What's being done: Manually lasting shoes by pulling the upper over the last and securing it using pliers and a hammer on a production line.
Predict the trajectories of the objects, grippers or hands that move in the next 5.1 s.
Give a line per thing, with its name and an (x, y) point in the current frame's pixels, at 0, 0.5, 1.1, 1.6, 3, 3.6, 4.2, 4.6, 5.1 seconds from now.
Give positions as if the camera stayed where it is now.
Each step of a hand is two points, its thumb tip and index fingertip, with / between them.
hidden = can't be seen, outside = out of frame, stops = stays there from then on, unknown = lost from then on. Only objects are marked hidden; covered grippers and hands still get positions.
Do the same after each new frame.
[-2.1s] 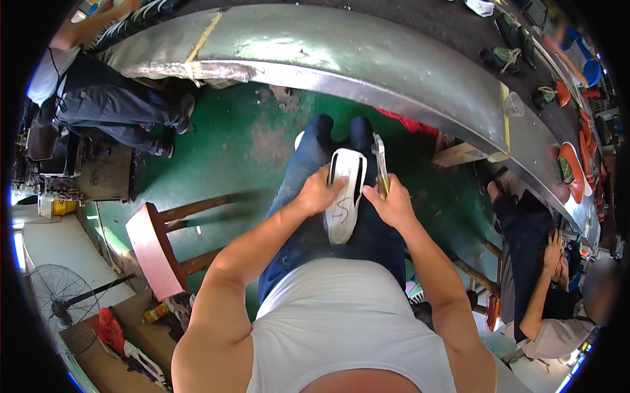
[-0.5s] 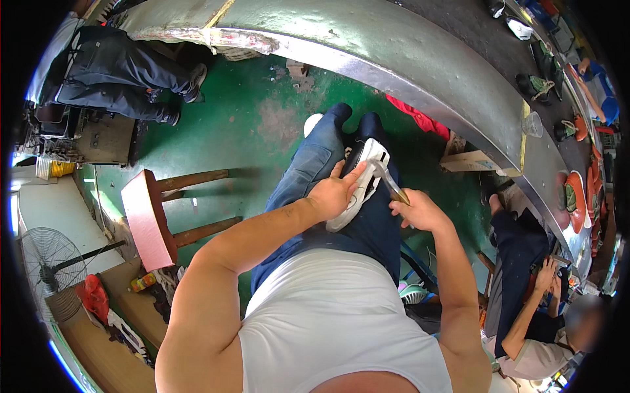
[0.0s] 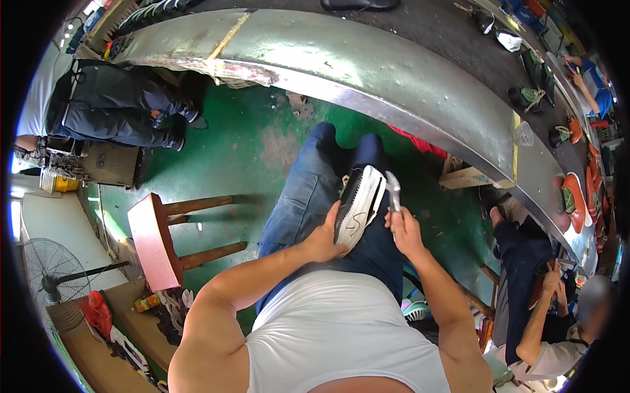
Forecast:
metal lasting pliers: (395, 196) (413, 208) (379, 227) (383, 223) (379, 184) (377, 225) (381, 216) (382, 233) (378, 237)
left hand: (346, 238)/(337, 198) (383, 168)/(368, 154) (350, 207)/(344, 206) (353, 208)/(345, 213) (369, 189)/(356, 186) (374, 194)/(355, 185) (365, 210)/(353, 189) (366, 215)/(354, 188) (363, 209)/(350, 185)
right hand: (395, 214)/(391, 212) (401, 220)/(402, 214) (383, 249)/(381, 243) (387, 243)/(389, 238) (383, 189)/(395, 197) (394, 241)/(391, 220) (389, 213)/(391, 205) (393, 241)/(395, 225) (381, 253)/(388, 250)

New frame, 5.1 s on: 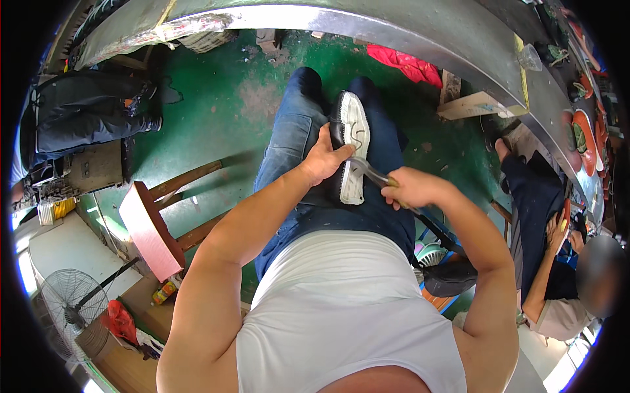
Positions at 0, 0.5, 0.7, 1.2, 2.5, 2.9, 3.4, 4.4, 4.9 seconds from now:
metal lasting pliers: (378, 177) (380, 185) (388, 145) (370, 142) (379, 191) stops
black shoe with white insole on green last: (351, 148) (352, 150) (351, 146) (350, 152) (348, 13) (364, 37) (365, 22) outside outside
left hand: (356, 147)/(337, 123) (351, 165)/(323, 133) (352, 161)/(324, 132) (354, 185)/(319, 141) (312, 3)/(367, 7) (331, 19)/(371, 19) (341, 7)/(373, 8) outside outside
right hand: (385, 195)/(392, 190) (393, 197)/(403, 195) (391, 164)/(400, 173) (372, 155)/(388, 160) (387, 206)/(400, 190) (386, 44)/(343, 29) outside/(386, 0) (447, 56)/(465, 33) (445, 39)/(463, 28)

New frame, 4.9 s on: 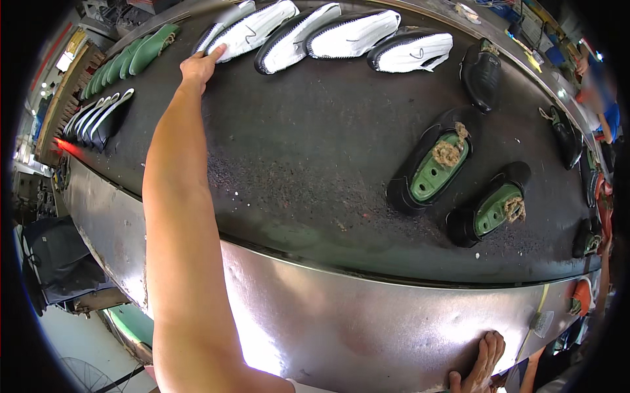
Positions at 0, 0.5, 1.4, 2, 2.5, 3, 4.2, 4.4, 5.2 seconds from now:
metal lasting pliers: (384, 368) (384, 368) (400, 364) (379, 348) (378, 336) (392, 335) (399, 320) (391, 352) (377, 354)
black shoe with white insole on green last: (251, 31) (213, 160) (265, 354) outside outside outside outside outside (359, 387)
black shoe with white insole on green last: (222, 27) (166, 151) (187, 323) stops
left hand: (228, 47)/(212, 52) (180, 185)/(167, 193) (290, 341)/(273, 283) outside/(352, 382) (351, 392)/(357, 374) (361, 380)/(364, 362) outside/(344, 373) outside/(339, 375) (344, 387)/(344, 368)
right hand: (456, 370)/(484, 338) (440, 377)/(460, 366) outside outside outside/(376, 392) outside (380, 386)/(388, 376) outside outside

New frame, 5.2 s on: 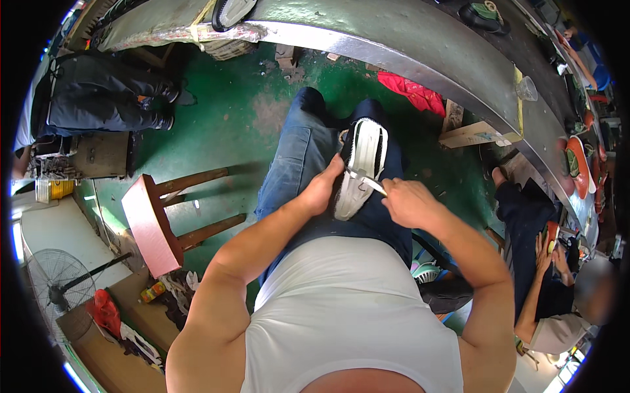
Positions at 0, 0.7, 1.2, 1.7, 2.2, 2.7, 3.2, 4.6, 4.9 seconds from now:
metal lasting pliers: (374, 185) (393, 163) (381, 150) (416, 182) (384, 189) (378, 174) (379, 173) (368, 201) (378, 217)
black shoe with white insole on green last: (360, 168) (362, 159) (359, 164) (360, 134) (363, 172) (360, 172) (362, 168) (362, 173) (364, 175)
left hand: (343, 168)/(342, 159) (356, 166)/(360, 140) (353, 188)/(336, 157) (359, 143)/(353, 92) (349, 172)/(345, 174) (344, 158)/(360, 156) (359, 160)/(352, 138) (368, 167)/(361, 153) (364, 170)/(352, 152)
right hand: (387, 202)/(389, 191) (397, 176)/(402, 175) (385, 160)/(390, 162) (404, 198)/(401, 191) (394, 210)/(393, 187) (389, 193)/(396, 189) (380, 194)/(381, 192) (384, 215)/(389, 202) (386, 227)/(390, 218)

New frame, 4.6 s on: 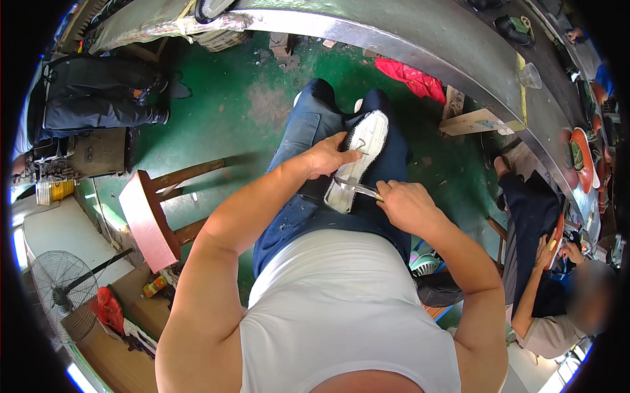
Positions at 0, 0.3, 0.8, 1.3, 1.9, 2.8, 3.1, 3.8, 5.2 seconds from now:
metal lasting pliers: (362, 190) (373, 207) (386, 180) (388, 182) (393, 176) (361, 116) (396, 90) (386, 161) (405, 104)
black shoe with white insole on green last: (356, 161) (358, 162) (368, 157) (365, 1) outside stops
black shoe with white insole on green last: (215, 8) (215, 8) (215, 8) (215, 8) (215, 8) (349, 164) (355, 163) (351, 163) (358, 163)
left hand: (362, 154)/(355, 140) (358, 158)/(346, 139) (358, 191)/(343, 148) (347, 7)/outside outside (350, 139)/(356, 112) (363, 132)/(365, 108) (358, 125)/(364, 108) (370, 136)/(373, 112)
right hand: (380, 205)/(384, 191) (382, 217)/(386, 208) (385, 204)/(392, 201) (392, 189)/(384, 199) (396, 180)/(383, 190) (372, 134)/(372, 110) (382, 120)/(384, 106) (379, 176)/(378, 177) (389, 129)/(398, 116)

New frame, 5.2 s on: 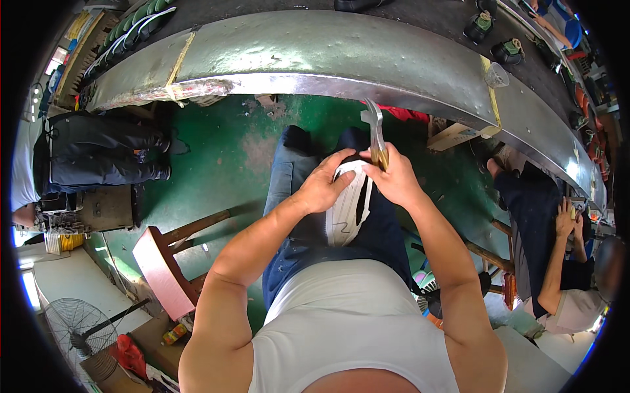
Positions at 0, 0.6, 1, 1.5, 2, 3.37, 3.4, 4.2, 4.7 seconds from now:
metal lasting pliers: (377, 140) (374, 196) (383, 204) (378, 178) (375, 215) (375, 182) (374, 176) (382, 201) (388, 205)
black shoe with white insole on green last: (348, 200) (346, 203) (347, 202) (343, 199) (350, 198) (345, 193) (346, 193) (342, 183) (348, 201)
left hand: (352, 176)/(351, 153) (348, 176)/(349, 154) (353, 173)/(354, 153) (326, 192)/(328, 162) (343, 227)/(328, 190) (341, 195)/(340, 168) (343, 195)/(341, 167) (327, 216)/(312, 173) (354, 182)/(345, 166)
right hand: (367, 166)/(373, 153) (372, 212)/(374, 202) (388, 222)/(389, 218) (360, 209)/(376, 196) (385, 227)/(383, 207) (379, 202)/(382, 204) (375, 193)/(379, 194) (381, 221)/(381, 215) (390, 223)/(388, 212)

